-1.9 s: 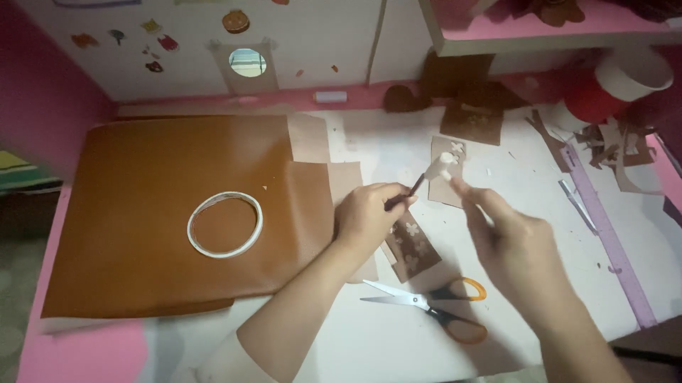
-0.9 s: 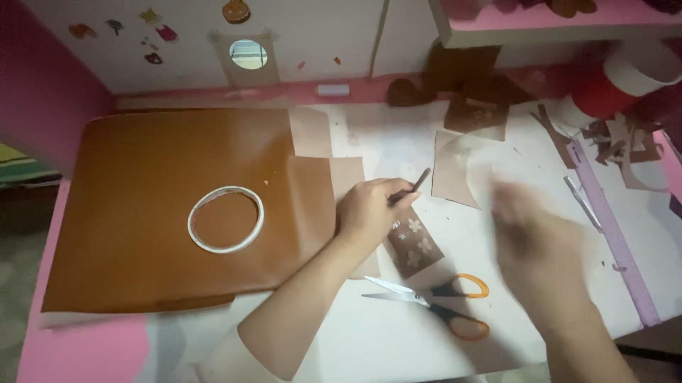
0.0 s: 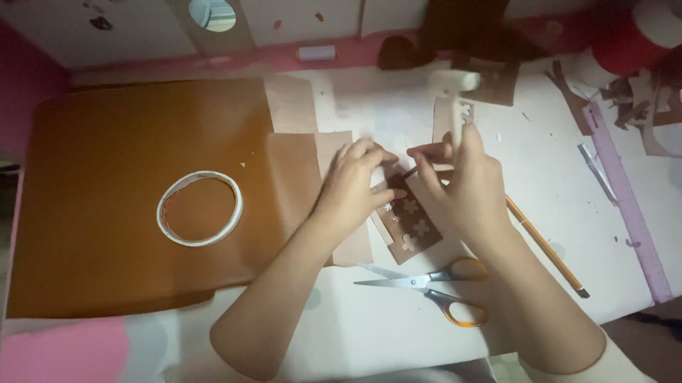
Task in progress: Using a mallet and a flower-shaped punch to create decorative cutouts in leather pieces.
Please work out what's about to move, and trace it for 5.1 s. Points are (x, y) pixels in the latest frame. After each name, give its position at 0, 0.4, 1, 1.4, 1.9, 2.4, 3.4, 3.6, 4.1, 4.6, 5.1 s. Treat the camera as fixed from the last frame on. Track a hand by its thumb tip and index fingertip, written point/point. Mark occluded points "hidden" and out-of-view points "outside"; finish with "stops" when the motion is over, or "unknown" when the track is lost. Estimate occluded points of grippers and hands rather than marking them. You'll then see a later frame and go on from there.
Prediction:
small white mallet: (456, 109) (501, 99) (497, 117) (495, 118) (495, 115) (445, 108) (455, 148) (496, 126) (523, 106) (452, 147) (447, 146)
thin metal punch: (420, 166) (434, 156) (436, 163) (436, 163) (435, 163) (411, 173) (415, 165) stops
left hand: (393, 196)/(394, 162) (398, 198)/(392, 174) (399, 195)/(391, 181) (399, 194)/(391, 182) (398, 194)/(390, 183) (406, 192)/(404, 172) (409, 183)/(406, 178) (408, 182)/(404, 181) (409, 181)/(405, 182) (411, 176)/(411, 183) (412, 177)/(412, 176)
right hand: (414, 154)/(443, 158) (430, 149)/(467, 136) (433, 148)/(463, 136) (433, 152)/(464, 141) (429, 154)/(461, 145) (414, 165)/(441, 150) (485, 198)/(466, 168) (519, 186)/(513, 149) (538, 172)/(534, 151) (467, 193)/(456, 167) (478, 199)/(455, 162)

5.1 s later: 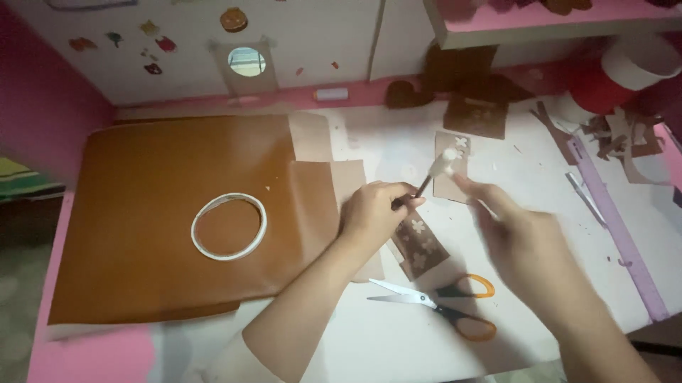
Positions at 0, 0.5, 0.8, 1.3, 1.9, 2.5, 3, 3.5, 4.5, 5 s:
small white mallet: (450, 171) (448, 171) (453, 171) (449, 168) (480, 148) (488, 139) (474, 136) (488, 146) stops
thin metal punch: (421, 190) (420, 190) (421, 189) (418, 189) (421, 188) (419, 191) (439, 177) (441, 184) stops
left hand: (420, 200)/(419, 199) (419, 199)/(417, 199) (418, 199)/(417, 202) (417, 199)/(414, 202) (420, 199)/(413, 205) (415, 201)/(408, 210) (405, 215)/(399, 207) (413, 212)/(408, 208) stops
right hand: (479, 216)/(457, 185) (480, 211)/(457, 182) (483, 209)/(465, 187) (475, 205)/(457, 184) (508, 200)/(492, 173) (430, 190)/(473, 183) (423, 186)/(459, 175) (438, 182)/(470, 172) stops

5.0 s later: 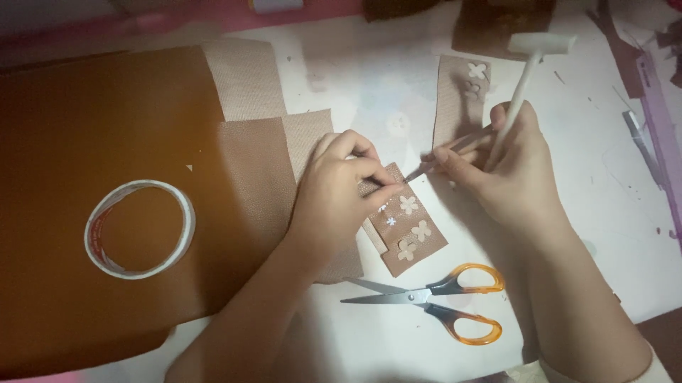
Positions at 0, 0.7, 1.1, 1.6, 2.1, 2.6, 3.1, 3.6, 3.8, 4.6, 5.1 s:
small white mallet: (524, 80) (480, 90) (487, 159) (476, 151) (483, 158) (454, 165) (486, 150) (474, 158) (469, 160) (585, 142) (535, 159)
thin metal punch: (444, 153) (417, 172) (420, 164) (419, 159) (417, 160) stops
left hand: (400, 187)/(392, 185) (405, 185)/(407, 184) (411, 185)/(408, 181) (410, 186)/(408, 179) (415, 183)/(408, 181) (414, 182)/(403, 187) (416, 183)/(406, 181) (416, 184)/(407, 187) (422, 180)/(409, 177) stops
right hand: (439, 153)/(492, 134) (413, 182)/(460, 146) (518, 217)/(512, 173) (519, 197)/(508, 213) (508, 231)/(485, 173) (497, 224)/(463, 179) (529, 228)/(500, 179) (518, 229)/(482, 182) (511, 233)/(476, 190) (610, 242)/(601, 186) (571, 246)/(554, 201)

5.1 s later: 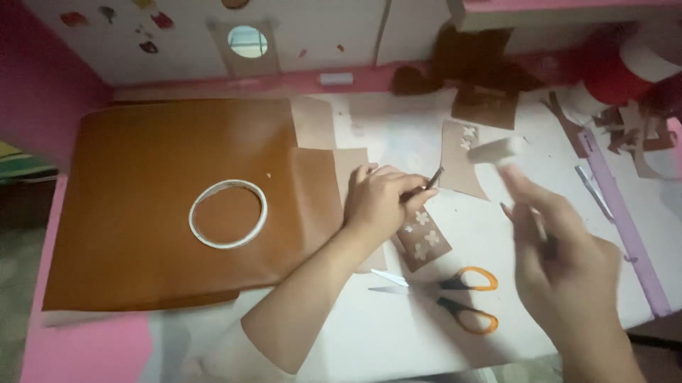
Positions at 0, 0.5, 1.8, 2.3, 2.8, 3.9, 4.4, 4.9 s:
small white mallet: (501, 161) (469, 176) (453, 180) (528, 161) (438, 198) (478, 174) (500, 166) (479, 167)
left hand: (434, 193)/(423, 194) (434, 197)/(429, 190) (434, 195)/(427, 193) (431, 196)/(417, 203) (419, 198)/(423, 193) (430, 196)/(424, 197) stops
right hand: (526, 211)/(513, 182) (493, 221)/(473, 189) (481, 229)/(463, 189) (527, 219)/(544, 180) (469, 237)/(443, 208) (503, 222)/(490, 201) (525, 216)/(517, 193) (478, 195)/(481, 208)

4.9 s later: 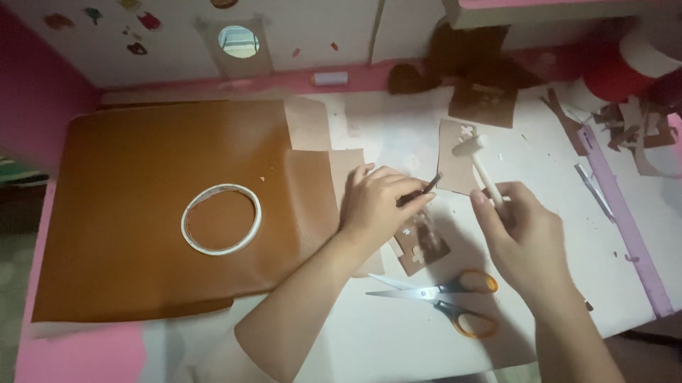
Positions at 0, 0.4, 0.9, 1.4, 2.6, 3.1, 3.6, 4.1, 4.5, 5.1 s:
small white mallet: (480, 167) (480, 143) (449, 145) (510, 142) (493, 147) (494, 146) stops
thin metal punch: (426, 187) (428, 188) (405, 198) (462, 175) (452, 181) stops
left hand: (431, 197)/(422, 197) (410, 216)/(409, 199) (400, 217)/(403, 204) (415, 210)/(408, 205) (421, 214)/(410, 206) stops
right hand: (479, 196)/(482, 209) (439, 186)/(463, 183) (399, 196)/(438, 181) (437, 183)/(464, 175) (440, 184)/(469, 182) (442, 182)/(463, 186) (443, 183)/(477, 185) stops

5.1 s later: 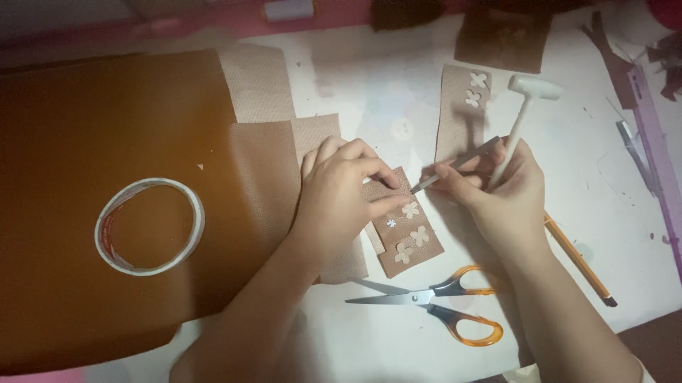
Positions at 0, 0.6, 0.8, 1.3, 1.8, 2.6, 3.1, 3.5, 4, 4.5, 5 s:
small white mallet: (520, 118) (521, 122) (500, 127) (488, 165) (522, 169) (480, 177) (560, 141) (508, 151) (639, 134) (478, 160) (471, 163)
thin metal punch: (455, 164) (456, 168) (421, 185) (428, 177) stops
left hand: (412, 203)/(397, 193) (411, 202)/(396, 193) (420, 204)/(415, 189) (422, 198)/(409, 205) (424, 199)/(413, 199) (428, 194)/(423, 194) (427, 194)/(415, 192) (425, 193)/(418, 188) (424, 195)/(416, 190) (424, 192)/(416, 190) (425, 193)/(413, 201)
right hand: (440, 167)/(488, 166) (437, 175)/(488, 176) (428, 183)/(467, 178) (508, 210)/(498, 206) (542, 237)/(528, 188) (515, 246)/(490, 194) (591, 226)/(576, 179) (541, 224)/(524, 181) (631, 210)/(651, 182) (514, 218)/(492, 182) (504, 219)/(483, 177)

